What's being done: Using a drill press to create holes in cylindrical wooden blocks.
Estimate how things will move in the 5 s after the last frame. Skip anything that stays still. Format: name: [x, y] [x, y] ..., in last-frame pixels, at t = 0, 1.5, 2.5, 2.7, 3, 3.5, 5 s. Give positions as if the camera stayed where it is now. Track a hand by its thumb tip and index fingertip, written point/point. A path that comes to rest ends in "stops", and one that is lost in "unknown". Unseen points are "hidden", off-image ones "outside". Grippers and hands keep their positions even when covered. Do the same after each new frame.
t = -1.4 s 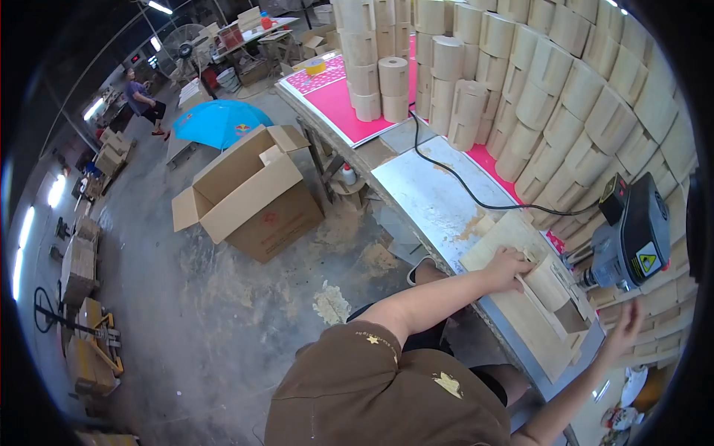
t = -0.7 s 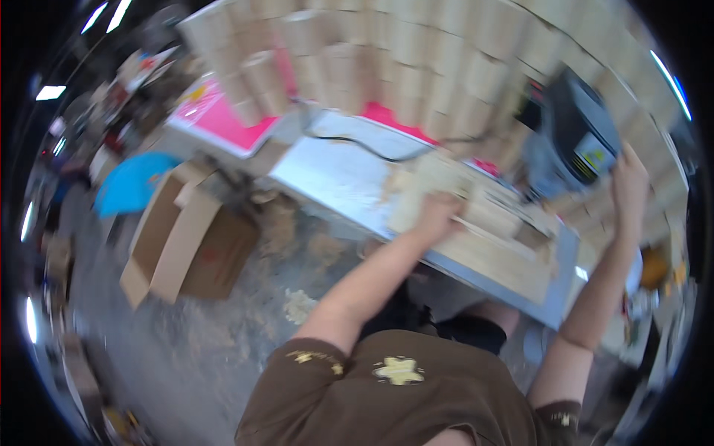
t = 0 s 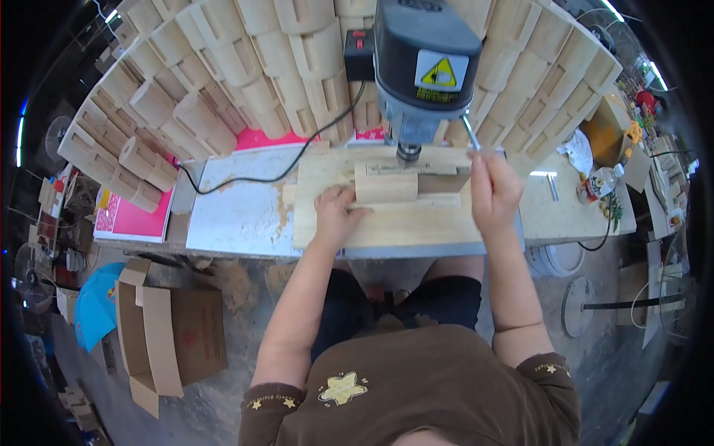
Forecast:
grooved wooden cylinder: [386, 183] [408, 177] [417, 175] [418, 174] [419, 175] [415, 177] [223, 219]
wooden drilling jig: [426, 187] [440, 180] [446, 179] [448, 178] [451, 180] [448, 181] [407, 234]
drill press feed lever with red knob: [472, 136] [460, 44] [445, 155] [449, 151] [474, 127] [487, 53] hidden
left hand: [365, 209]/[360, 190] [388, 211]/[372, 198] [396, 208]/[384, 186] [397, 208]/[386, 184] [400, 207]/[391, 178] [395, 209]/[384, 193] [234, 227]/[216, 217]
right hand: [477, 160]/[473, 158] [468, 32]/[469, 39] [467, 169]/[460, 156] [465, 168]/[460, 157] [508, 114]/[503, 112] [489, 71]/[490, 58] [457, 230]/[456, 214]

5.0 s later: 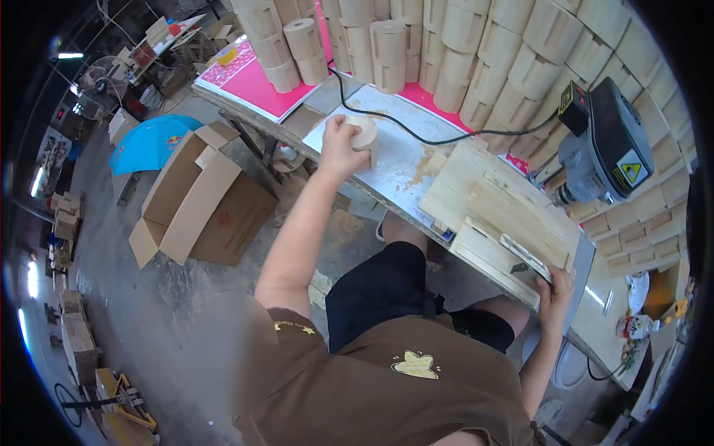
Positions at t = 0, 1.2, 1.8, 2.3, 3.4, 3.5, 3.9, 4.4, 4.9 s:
grooved wooden cylinder: [360, 140] [291, 8] stops
grooved wooden cylinder: hidden hidden hidden outside outside outside outside [463, 148] [459, 224]
left hand: [366, 154]/[354, 134] [305, 13]/[276, 14] [296, 14]/[267, 10] outside outside outside outside [468, 137]/[464, 115] [468, 224]/[467, 206]
right hand: [541, 282]/[549, 269] [539, 293]/[546, 282] [534, 292]/[543, 282] [526, 290]/[538, 279] [528, 294]/[539, 276] [527, 294]/[537, 277] [520, 290]/[533, 277] [527, 281]/[539, 269] [537, 269]/[544, 255]

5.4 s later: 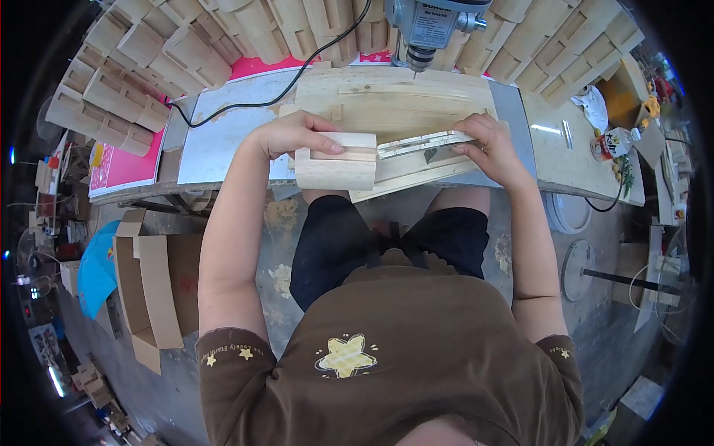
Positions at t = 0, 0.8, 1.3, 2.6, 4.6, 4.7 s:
grooved wooden cylinder: [337, 161] [355, 158] [403, 144] [390, 105] [412, 105] [413, 105]
wooden drilling jig: [418, 163] [418, 159] [445, 154] [435, 109] [455, 113] [456, 113]
drill press feed lever with red knob: hidden hidden hidden outside [494, 32] [494, 35]
left hand: [333, 149]/[338, 139] [356, 131]/[350, 134] [375, 139]/[352, 117] [367, 131]/[362, 111] [390, 132]/[382, 110] [389, 132]/[381, 111]
right hand: [456, 149]/[454, 129] [457, 150]/[456, 131] [460, 153]/[462, 131] outside [505, 31]/[501, 39] [499, 47]/[496, 53]

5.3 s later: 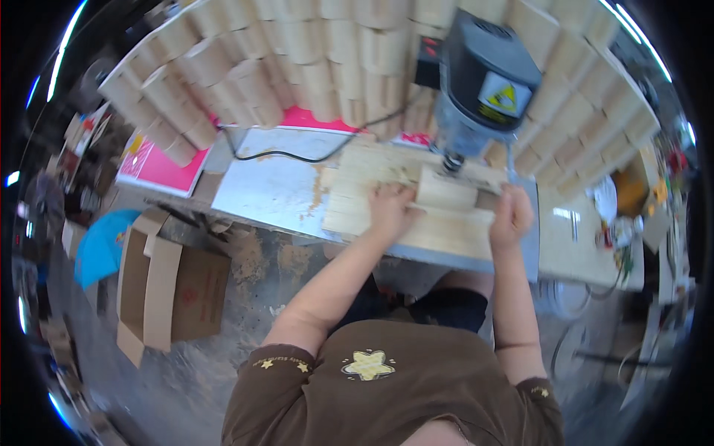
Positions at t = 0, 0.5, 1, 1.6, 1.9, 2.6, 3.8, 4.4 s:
grooved wooden cylinder: [447, 188] [445, 187] [430, 194] [367, 216] [393, 220] [430, 190] [423, 186] [422, 186]
wooden drilling jig: [480, 200] [482, 200] [467, 208] [439, 230] [447, 234] [462, 200] stops
drill press feed lever with red knob: [511, 167] [541, 82] [543, 85] [543, 85] [543, 85] [543, 85] [517, 152] [510, 162]
left hand: [417, 209]/[412, 190] [425, 210]/[418, 183] [410, 214]/[402, 194] [349, 196]/[342, 211] [378, 199]/[370, 218] [409, 221]/[398, 191] [400, 213]/[394, 185] [400, 213]/[395, 185]
right hand: [503, 187]/[501, 184] [534, 71]/[533, 71] [495, 204]/[493, 194] [482, 224]/[484, 215] [480, 227]/[484, 216] [469, 200]/[477, 182] [527, 169]/[523, 174] [506, 187]/[503, 185]

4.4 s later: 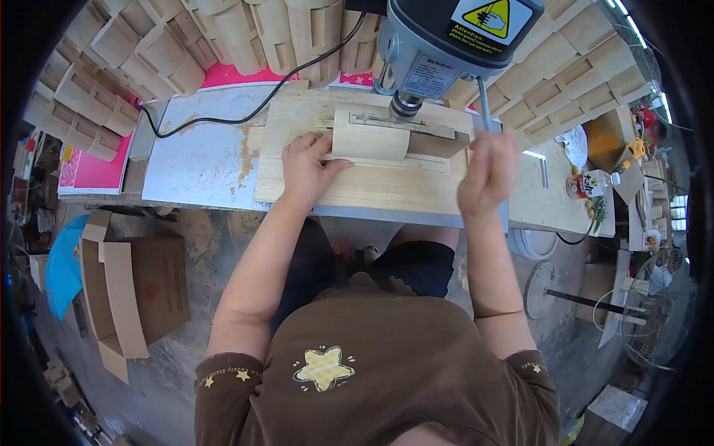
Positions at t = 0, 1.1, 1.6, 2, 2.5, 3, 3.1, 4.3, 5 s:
grooved wooden cylinder: [371, 133] [397, 134] [393, 137] [395, 136] [351, 157] [301, 194] [310, 191] [371, 133] [364, 135]
wooden drilling jig: [417, 145] [438, 146] [437, 148] [439, 147] [415, 171] [388, 194] [390, 194] [416, 144] [410, 144]
drill press feed lever with red knob: [485, 107] [478, 105] [511, 75] [536, 18] [536, 18] [536, 18] [536, 18] [536, 18] [514, 65]
left hand: [347, 167]/[338, 135] [372, 165]/[363, 132] [370, 165]/[361, 135] [370, 164]/[361, 136] [325, 186]/[321, 163] [268, 176]/[271, 193] [281, 175]/[283, 193] [344, 166]/[335, 131] [340, 167]/[334, 137]
right hand: [481, 137]/[476, 134] [460, 137]/[459, 131] [529, 51]/[522, 61] [512, 42]/[499, 35] [449, 166]/[450, 150] [435, 186]/[437, 168] [435, 186]/[437, 167] [427, 138]/[439, 112] [544, 44]/[532, 44]

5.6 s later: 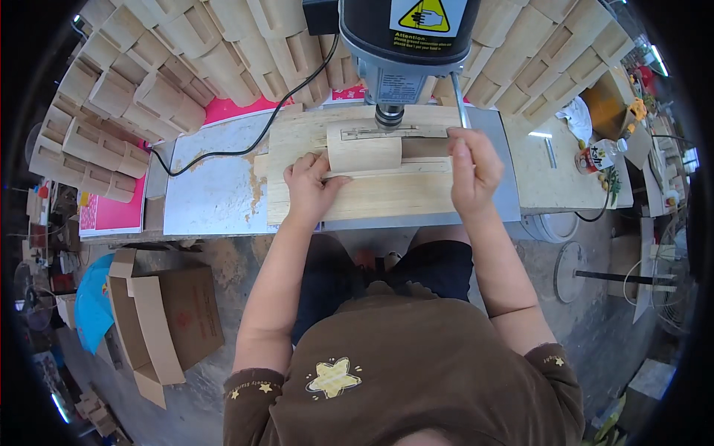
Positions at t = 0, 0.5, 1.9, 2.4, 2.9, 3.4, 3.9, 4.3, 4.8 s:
grooved wooden cylinder: [364, 147] [364, 147] [391, 143] [394, 142] [383, 143] [220, 190] [186, 200] [125, 183] [53, 120]
wooden drilling jig: [411, 149] [410, 149] [431, 148] [437, 147] [426, 150] [395, 190] [394, 193] [401, 196] [403, 202]
drill press feed lever with red knob: [460, 103] [474, 73] [453, 101] [476, 15] outside outside hidden hidden hidden
left hand: [345, 181]/[335, 152] [348, 179]/[338, 157] [369, 176]/[361, 151] [377, 173]/[363, 147] [361, 171]/[349, 147] [209, 204]/[192, 187] [196, 210]/[169, 208] [141, 190]/[121, 189] [62, 114]/[49, 137]
right hand: [453, 141]/[449, 132] [489, 56]/[490, 72] [444, 135]/[441, 133] outside [442, 147]/[442, 128] [439, 182]/[438, 164] [441, 186]/[442, 168] [445, 194]/[448, 175] [448, 205]/[449, 185]

